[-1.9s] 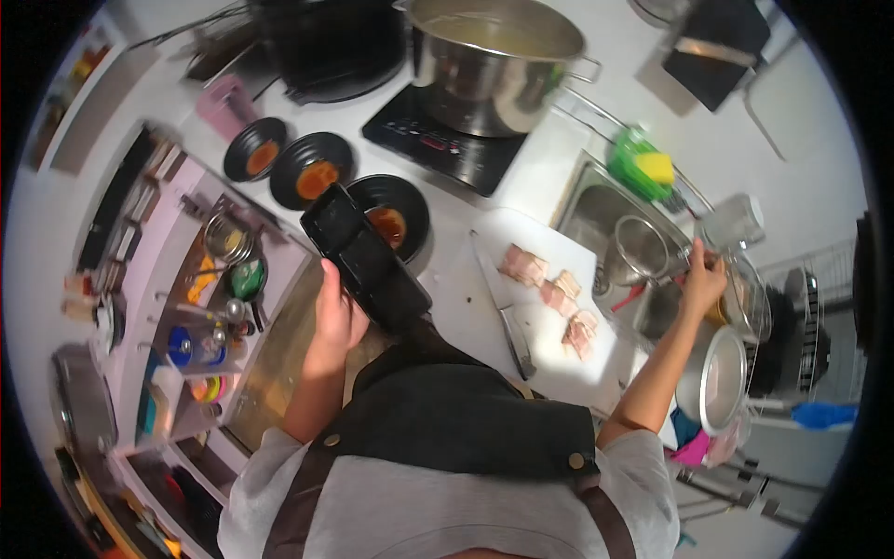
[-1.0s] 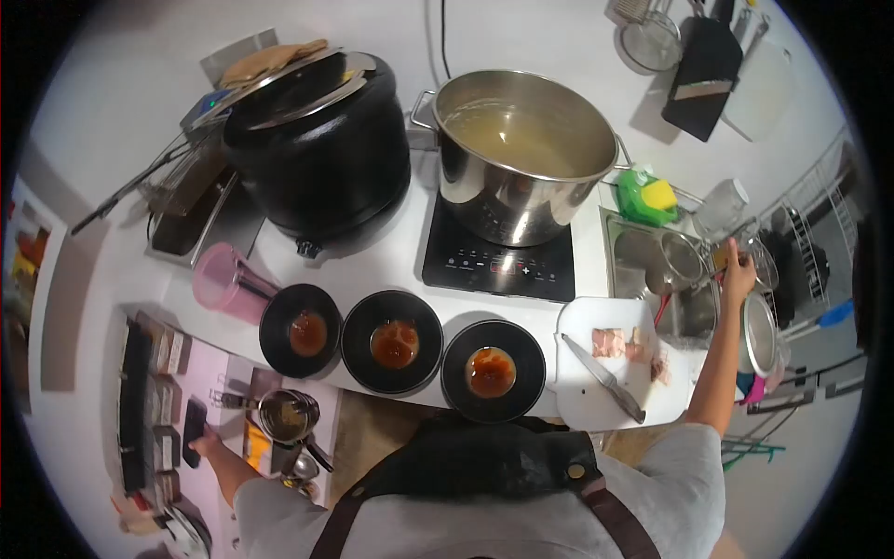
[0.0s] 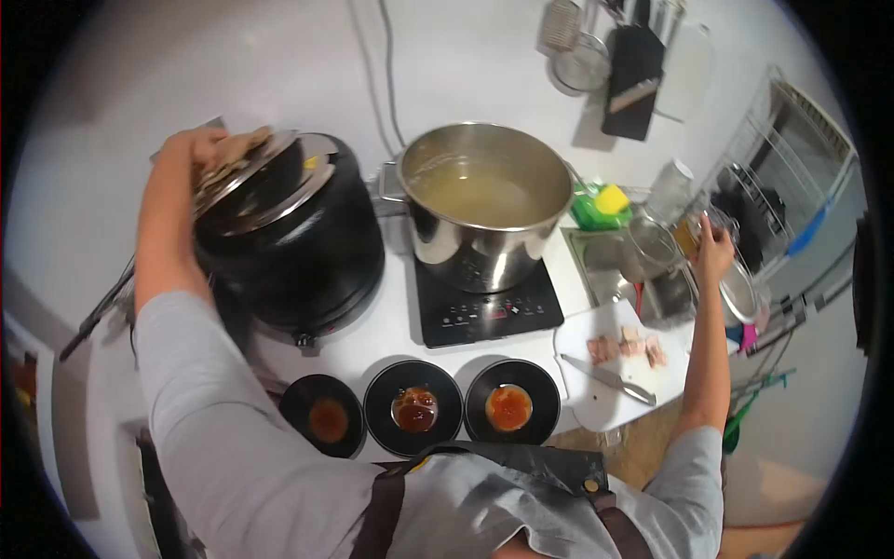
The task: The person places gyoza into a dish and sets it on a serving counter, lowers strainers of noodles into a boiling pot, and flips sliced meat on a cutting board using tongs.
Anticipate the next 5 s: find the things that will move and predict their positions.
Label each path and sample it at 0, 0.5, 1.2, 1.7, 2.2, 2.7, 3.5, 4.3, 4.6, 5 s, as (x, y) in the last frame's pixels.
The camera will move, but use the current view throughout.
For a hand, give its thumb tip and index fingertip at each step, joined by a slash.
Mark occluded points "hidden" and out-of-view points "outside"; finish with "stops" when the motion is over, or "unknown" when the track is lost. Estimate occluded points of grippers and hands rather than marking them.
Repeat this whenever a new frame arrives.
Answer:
black three-compartment dish: (238, 547) (238, 547) (238, 547) (238, 547) (238, 547) (238, 547) hidden (614, 438) (653, 364) (696, 306)
mesh strainer with wooden handle: (648, 246) (654, 246) (676, 247) (686, 263) (657, 265) (658, 260) (678, 256) (708, 249) (715, 250) (718, 258)
steel pot lid: (244, 170) (280, 132) (488, 175) (481, 173) stops
brown oven mitt: (235, 151) (281, 88) (493, 146) stops
three gyoza: hidden hidden (674, 253) (683, 266) (649, 273) (660, 267) (679, 255) (709, 244) (715, 246) (721, 248)
left hand: (203, 172)/(234, 146) (241, 120)/(272, 83) (470, 153)/(490, 139) (566, 253)/(593, 199) outside (206, 508)/(214, 503) outside/(288, 532) (602, 462)/(592, 421) (621, 381)/(625, 353) (661, 302)/(669, 295)
right hand: (703, 215)/(703, 229) (701, 214)/(701, 230) (705, 221)/(705, 233) (704, 279)/(712, 283) (696, 268)/(700, 273) (697, 257)/(700, 246) (684, 286)/(698, 283) (710, 293)/(722, 288) (718, 294)/(729, 288) (719, 321)/(734, 313)

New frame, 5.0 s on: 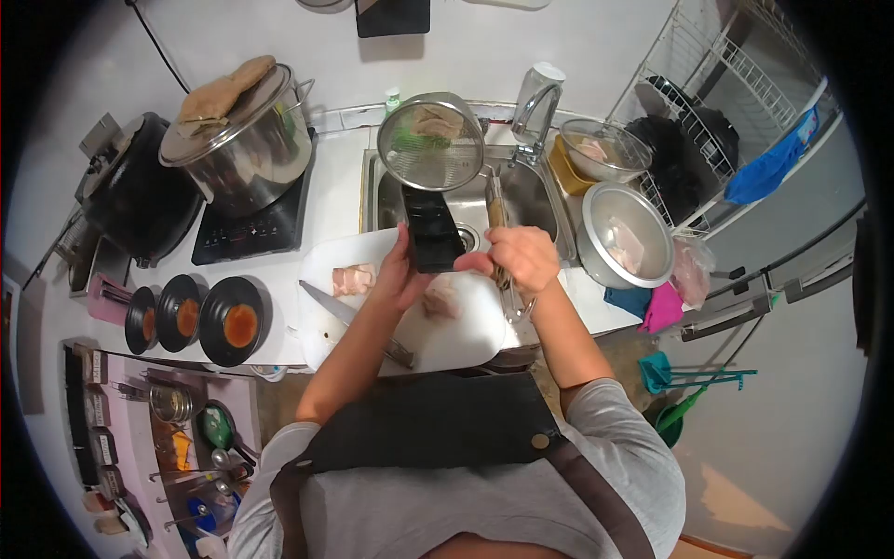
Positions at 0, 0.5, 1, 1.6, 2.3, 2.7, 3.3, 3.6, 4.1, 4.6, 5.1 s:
black three-compartment dish: (432, 228) (432, 227) (432, 225) (432, 234) (419, 228) (419, 235) (412, 232) (393, 225) (399, 225) (383, 204) (376, 197)
mesh strainer with wooden handle: (430, 143) (434, 142) (431, 139) (429, 146) (413, 131) (414, 134) (396, 120) (373, 146) (357, 148) (356, 138) (361, 124)
three gyoza: (436, 124) (432, 142) (431, 152) (437, 159) (420, 165) (409, 175) (388, 165) (374, 185) (369, 187) (343, 174) (357, 167)
right hand: (463, 256)/(495, 244) (465, 272)/(498, 260) (474, 262)/(508, 258) (487, 262)/(530, 256) (478, 256)/(524, 252) (490, 214)/(521, 224) (550, 155)/(546, 168) (519, 199)/(542, 211) (454, 255)/(502, 247) (409, 268)/(438, 289) (431, 250)/(448, 270)

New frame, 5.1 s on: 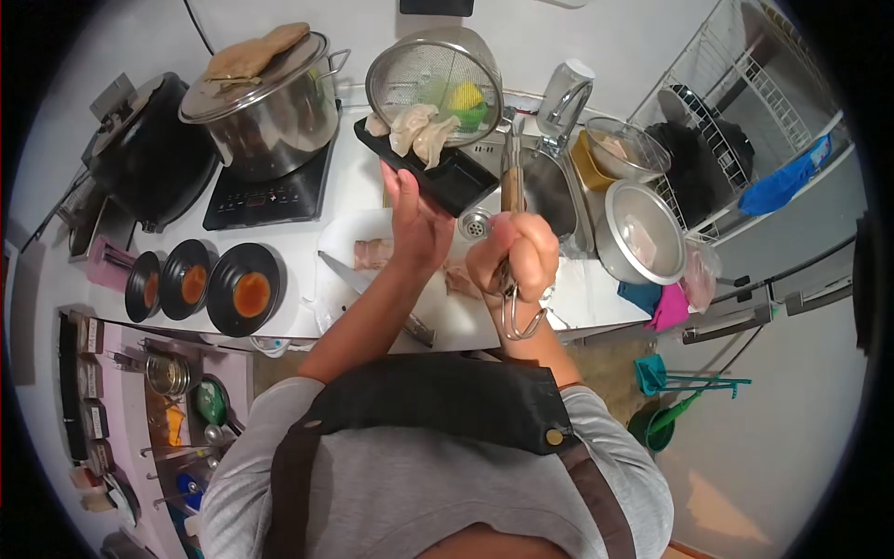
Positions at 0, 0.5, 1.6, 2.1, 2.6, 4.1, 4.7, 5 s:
black three-compartment dish: (426, 165) (422, 167) (328, 146) (305, 132) (285, 250) outside outside hidden
mesh strainer with wooden handle: (434, 87) (443, 77) (420, 69) (565, 30) (520, 120) (144, 350) (181, 345) (181, 345)
three gyoza: (415, 131) (406, 132) (325, 138) (300, 130) (273, 245) outside outside hidden
left hand: (402, 170)/(393, 138) (396, 180)/(407, 140) (336, 162)/(303, 132) (306, 159)/(295, 117) (267, 287)/(275, 223) outside outside unknown
right hand: (490, 219)/(509, 239) (523, 185)/(520, 198) (400, 220)/(424, 241) (604, 240)/(622, 237) (599, 209)/(600, 226) (57, 385)/(55, 374) (88, 396)/(87, 380) unknown

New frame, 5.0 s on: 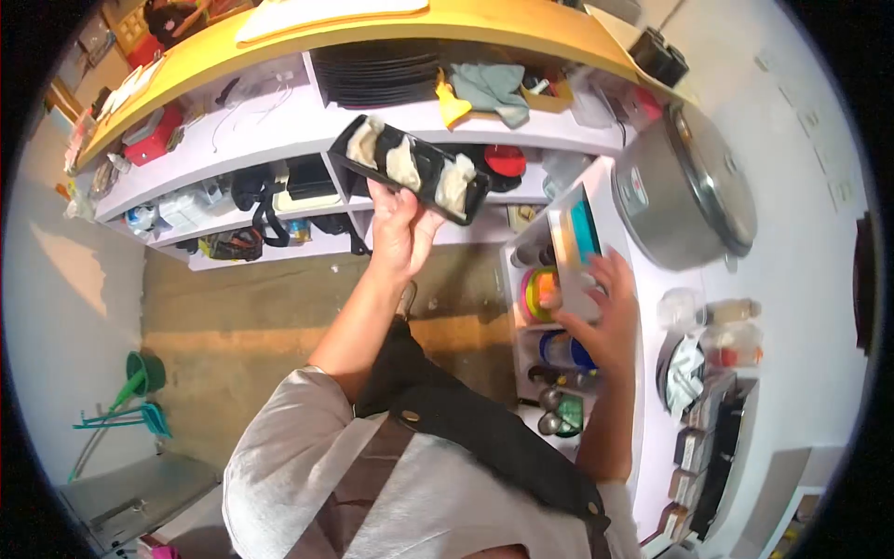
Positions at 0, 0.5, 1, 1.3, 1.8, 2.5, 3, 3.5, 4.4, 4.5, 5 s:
black three-compartment dish: (411, 169) outside outside outside hidden hidden hidden hidden hidden hidden hidden
mesh strainer with wooden handle: (570, 520) (570, 520) (570, 520) (570, 520) (570, 520) (570, 520) (618, 499) (570, 469) (563, 470) (563, 471) (590, 492)
three gyoza: (404, 164) outside outside outside hidden hidden hidden hidden hidden hidden hidden
wooden-handled strainer of noodles: (570, 528) (570, 528) (570, 528) (570, 528) (570, 528) (570, 528) (570, 528) (570, 528) (571, 528) (572, 530) outside
dark-handled strainer of noodles: hidden hidden hidden hidden hidden hidden hidden hidden (589, 538) (591, 539) outside
wooden-handled strainer of noodles: hidden hidden hidden hidden hidden hidden hidden hidden (588, 537) (590, 536) (625, 558)
left hand: (406, 190)/(390, 151) outside outside (295, 21)/(307, 14) (462, 216)/(476, 219) (609, 557)/(636, 550) (710, 513)/(707, 510) (649, 506)/(646, 503) (608, 505)/(607, 498) (607, 504)/(607, 497) (640, 508)/(637, 504)
right hand: (559, 314)/(609, 252) outside outside outside (488, 285)/(493, 286) outside (588, 558)/outside (634, 542)/(626, 544) (577, 517)/(580, 525) (584, 528)/(578, 530) outside

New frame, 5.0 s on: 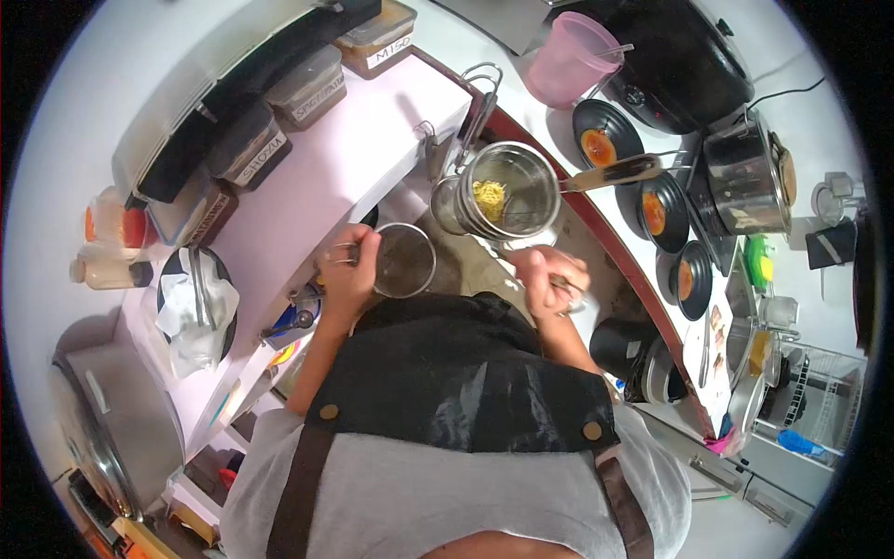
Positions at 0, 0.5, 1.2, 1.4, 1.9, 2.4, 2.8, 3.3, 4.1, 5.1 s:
mesh strainer with wooden handle: (401, 260) (464, 197) (548, 248) (548, 248) hidden hidden hidden hidden hidden hidden
steel pot lid: (777, 173) (777, 173) (777, 173) (777, 173) (779, 186) (755, 165) (776, 157) (777, 155) (787, 163) (701, 5)
brown oven mitt: (788, 176) (788, 176) (788, 176) (788, 176) (792, 189) (772, 159) (789, 148) (791, 149) (801, 157) (716, 0)
wooden-handled strainer of noodles: (506, 191) (600, 240) (615, 350) (640, 402) (689, 462) (690, 476) (719, 459) (720, 454) (726, 449) (717, 428)
dark-handled strainer of noodles: (493, 197) (592, 239) (671, 388) (683, 434) (705, 461) (697, 466) (726, 448) (725, 445) (733, 439) (714, 419)
wooden-handled strainer of noodles: (475, 203) (578, 239) (668, 392) (680, 437) (703, 460) (693, 460) (723, 443) (722, 439) (730, 434) (709, 413)
left hand: (371, 230)/(370, 237) (437, 173)/(432, 170) (653, 243)/(651, 235) (731, 293)/(727, 292) (804, 212)/(813, 212) (784, 163)/(790, 173) (801, 154)/(804, 163) (799, 151)/(802, 160) (804, 155)/(807, 160) outside
right hand: (530, 249)/(526, 267) (644, 347)/(631, 363) (653, 445)/(651, 459) (665, 482)/(661, 493) (688, 510)/(678, 513) (688, 519)/(678, 518) (724, 494)/(711, 496) (723, 494)/(711, 494) (733, 482)/(723, 486) (707, 488)/(720, 485)

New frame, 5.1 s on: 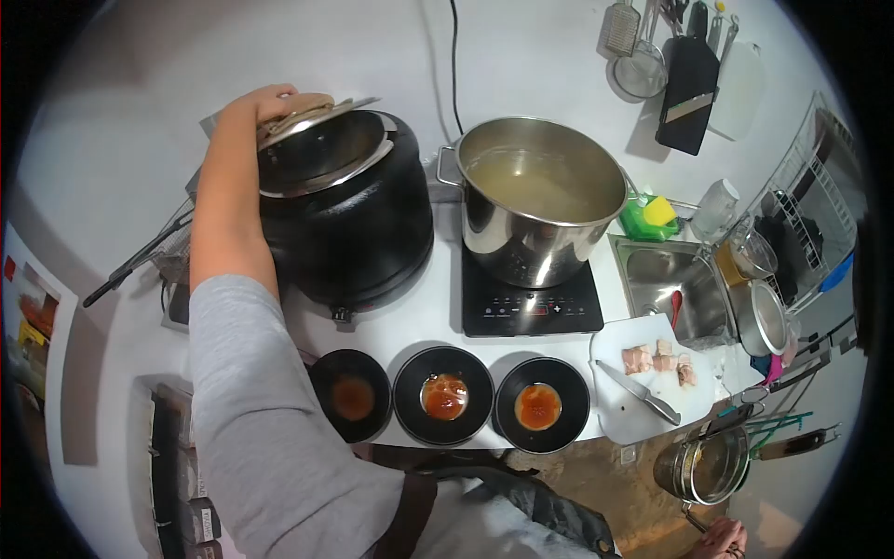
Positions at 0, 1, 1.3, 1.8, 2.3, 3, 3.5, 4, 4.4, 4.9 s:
steel pot lid: (310, 123) (327, 154) stops
wooden-handled strainer of noodles: (710, 465) (757, 412) (771, 345) (713, 252) (596, 98) (554, 167) (537, 149) (522, 136) (552, 181) (512, 175)
dark-handled strainer of noodles: (696, 468) (748, 413) (761, 352) (738, 337) (748, 291) (714, 184) (668, 135) (627, 100) (597, 139) (552, 167)
wooden-handled strainer of noodles: (683, 470) (739, 415) (752, 361) (730, 354) (739, 309) (721, 220) (733, 207) (742, 194) (655, 203) (604, 205)
left hand: (282, 117)/(296, 100) (430, 77)/(433, 40) (785, 290)/(802, 185) (778, 92)/(772, 105) outside (666, 32)/outside unknown
right hand: (721, 541)/(742, 521) (791, 496)/(774, 518) (820, 411)/(801, 448) (795, 333)/(784, 369) (816, 288)/(809, 319) (802, 152)/(800, 192) unknown

